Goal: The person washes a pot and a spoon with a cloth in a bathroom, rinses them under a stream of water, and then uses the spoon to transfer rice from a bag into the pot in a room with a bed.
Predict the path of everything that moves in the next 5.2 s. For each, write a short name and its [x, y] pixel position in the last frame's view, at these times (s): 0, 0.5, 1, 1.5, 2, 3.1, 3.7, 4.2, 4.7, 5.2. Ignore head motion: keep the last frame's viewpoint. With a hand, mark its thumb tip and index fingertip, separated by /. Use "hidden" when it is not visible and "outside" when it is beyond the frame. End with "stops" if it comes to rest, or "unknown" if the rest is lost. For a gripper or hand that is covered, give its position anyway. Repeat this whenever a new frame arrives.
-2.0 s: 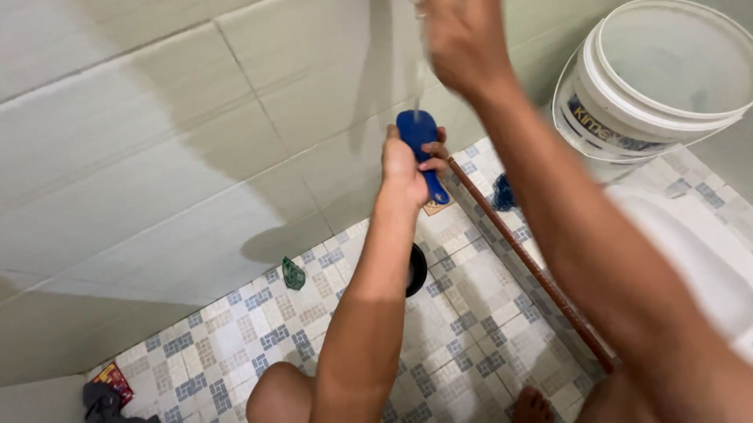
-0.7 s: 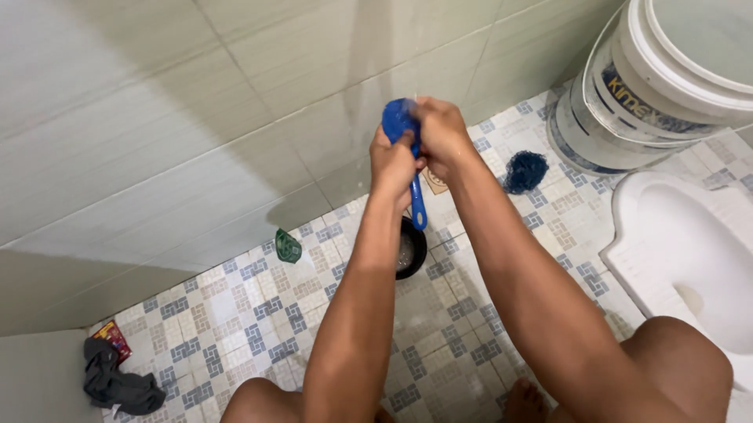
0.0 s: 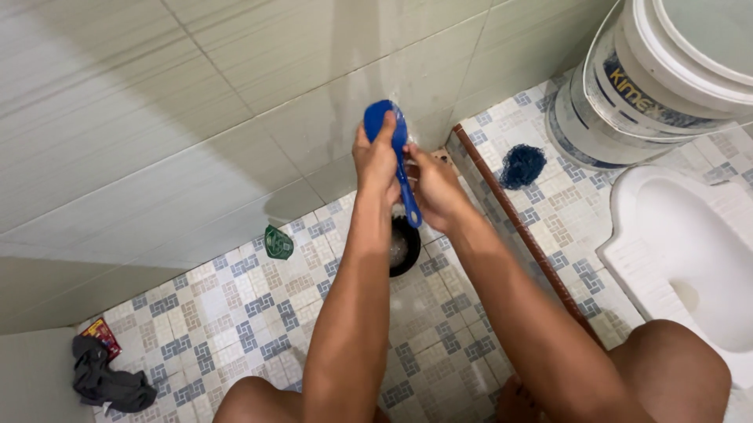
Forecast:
blue plastic rice spoon: [394, 155] [407, 157] [415, 129] [415, 127] [486, 148] [434, 176] [491, 189] [503, 140] [499, 171] [488, 173]
black inner cooking pot: [400, 246] [400, 246] [386, 242] [389, 229] [429, 179] [374, 173] [439, 195] [497, 136] [442, 160] [427, 185]
left hand: [389, 111]/[387, 111] [403, 121]/[398, 97] [383, 260]/[357, 267] [383, 251]/[382, 234] [407, 206]/[420, 201] [392, 205]/[325, 195] [424, 206]/[440, 215] [462, 199]/[454, 193] [411, 172]/[419, 181] [382, 176]/[413, 187]
right hand: [415, 149]/[397, 154] [412, 170]/[397, 172] [410, 110]/[400, 124] [399, 133]/[399, 145] [465, 165]/[468, 158] [423, 186]/[412, 183] [466, 179]/[473, 194] [470, 181]/[528, 115] [472, 169]/[480, 171] [476, 162]/[470, 188]

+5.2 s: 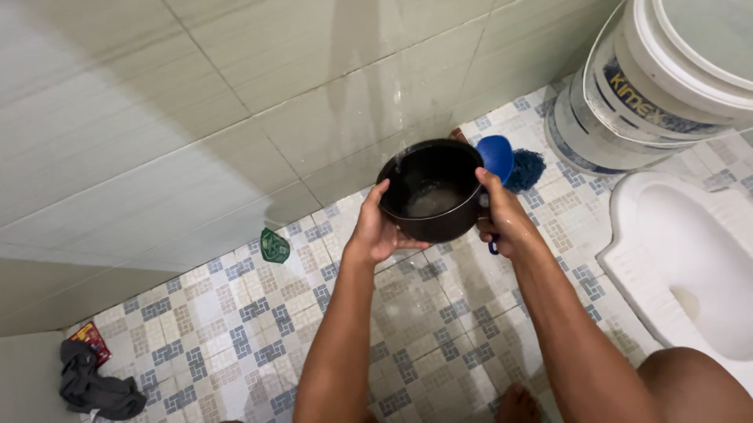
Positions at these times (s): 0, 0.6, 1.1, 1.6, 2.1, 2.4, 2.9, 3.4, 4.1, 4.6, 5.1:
blue plastic rice spoon: [494, 179] [466, 172] [440, 156] [432, 149] [472, 135] [490, 151] [512, 158] [510, 173] [512, 160] [483, 162] [462, 167]
black inner cooking pot: [432, 189] [391, 194] [364, 178] [356, 173] [385, 161] [418, 153] [457, 145] [494, 132] [457, 133] [419, 136] [398, 155]
left hand: [386, 179]/[417, 191] [370, 192]/[337, 188] [386, 204]/[316, 188] [390, 206]/[314, 195] [394, 204]/[345, 177] [410, 192]/[403, 170] [387, 156]/[412, 160] [414, 144]/[415, 144] [416, 161]/[401, 151] [396, 162]/[389, 141] [381, 194]/[342, 161]
right hand: [482, 168]/[476, 194] [450, 182]/[443, 183] [425, 176]/[418, 171] [416, 164]/[402, 160] [450, 152]/[439, 146] [470, 154]/[470, 158] [459, 176]/[508, 136] [474, 186]/[532, 131] [457, 166]/[505, 139] [447, 168]/[457, 166] [437, 171]/[442, 177]

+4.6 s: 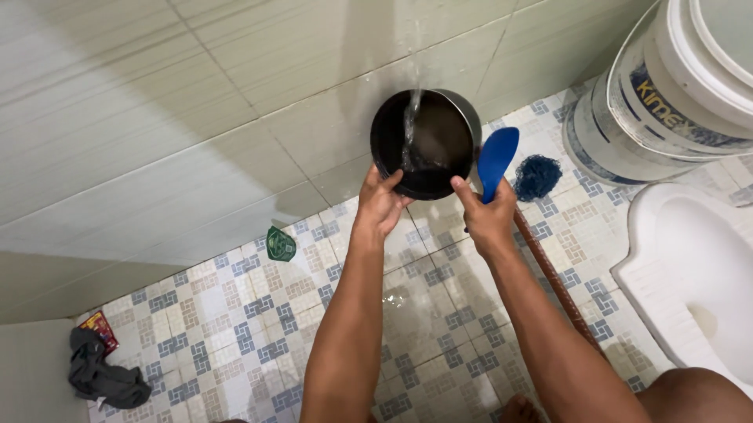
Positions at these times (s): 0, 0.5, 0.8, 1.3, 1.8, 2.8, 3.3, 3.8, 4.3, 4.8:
blue plastic rice spoon: [492, 174] [469, 178] [429, 179] [471, 195] [552, 161] [479, 172] [433, 168] [398, 183] [413, 198] [532, 27]
black inner cooking pot: [426, 143] [403, 163] [361, 177] [396, 214] [460, 181] [398, 163] [346, 173] [331, 201] [342, 213] [378, 214]
left hand: [401, 170]/[394, 147] [385, 203]/[345, 167] [363, 214]/[307, 189] [374, 216]/[349, 214] [415, 195]/[428, 196] [385, 204]/[329, 161] [377, 212]/[297, 215] [358, 239]/[289, 234] [370, 247]/[310, 234] [376, 249]/[368, 221]
right hand: [454, 179]/[465, 176] [443, 180]/[448, 187] [409, 184]/[412, 189] [446, 198]/[447, 200] [509, 175]/[514, 167] [462, 174]/[462, 176] [423, 169]/[417, 166] [394, 163]/[389, 154] [393, 175]/[393, 152] [499, 25]/[509, 1]

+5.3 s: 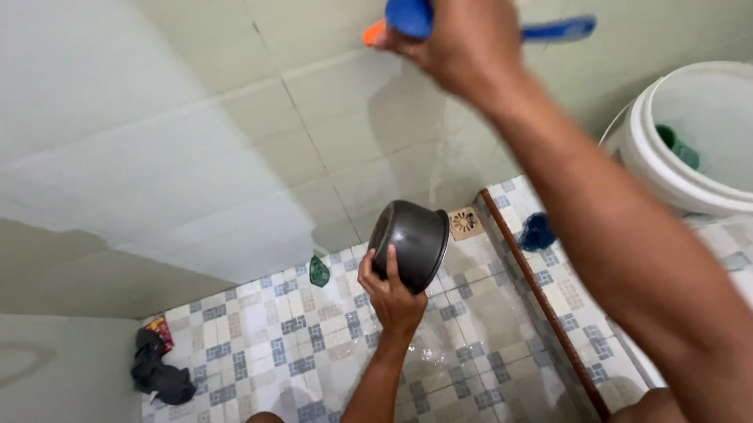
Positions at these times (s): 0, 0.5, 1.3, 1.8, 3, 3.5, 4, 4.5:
blue plastic rice spoon: [533, 142] [553, 147] hidden hidden hidden hidden hidden hidden
black inner cooking pot: [409, 244] [379, 212] hidden hidden hidden hidden hidden hidden
left hand: [416, 276]/[392, 245] [398, 290]/[312, 210] unknown

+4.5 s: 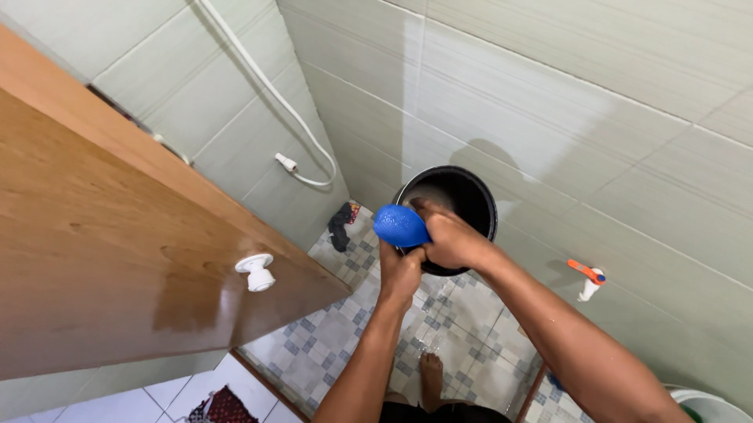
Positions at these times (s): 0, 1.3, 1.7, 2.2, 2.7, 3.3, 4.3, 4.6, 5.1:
blue plastic rice spoon: [413, 229] [399, 226] [389, 236] [400, 247] [465, 268] [521, 294] outside outside [749, 360]
black inner cooking pot: [445, 219] [439, 217] [430, 227] [439, 239] [508, 261] [566, 289] [556, 295] [564, 297] [558, 292]
left hand: [423, 251]/[410, 222] [408, 247]/[392, 199] [395, 253]/[381, 198] [406, 265]/[393, 206] [469, 286]/[455, 222] [523, 309]/[508, 242] [523, 325]/[514, 259] [532, 327]/[523, 260] [530, 324]/[516, 261]
right hand: [423, 246]/[411, 222] [409, 242]/[406, 206] [400, 249]/[400, 212] [412, 264]/[414, 231] [478, 285]/[480, 247] [538, 314]/[533, 281] [732, 371]/[730, 370] [747, 375]/[751, 374] [704, 351]/[709, 344]

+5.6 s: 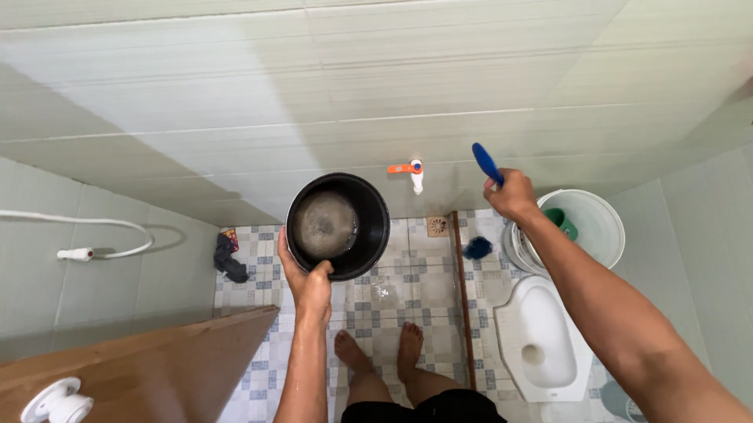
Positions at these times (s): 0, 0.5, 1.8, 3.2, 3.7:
blue plastic rice spoon: [493, 172] [440, 214] outside outside hidden
black inner cooking pot: [338, 227] [307, 266] outside outside hidden
left hand: [330, 268]/[286, 226] [299, 311]/[261, 276] outside outside unknown
right hand: [488, 191]/[490, 186] [447, 225]/[453, 219] outside outside unknown

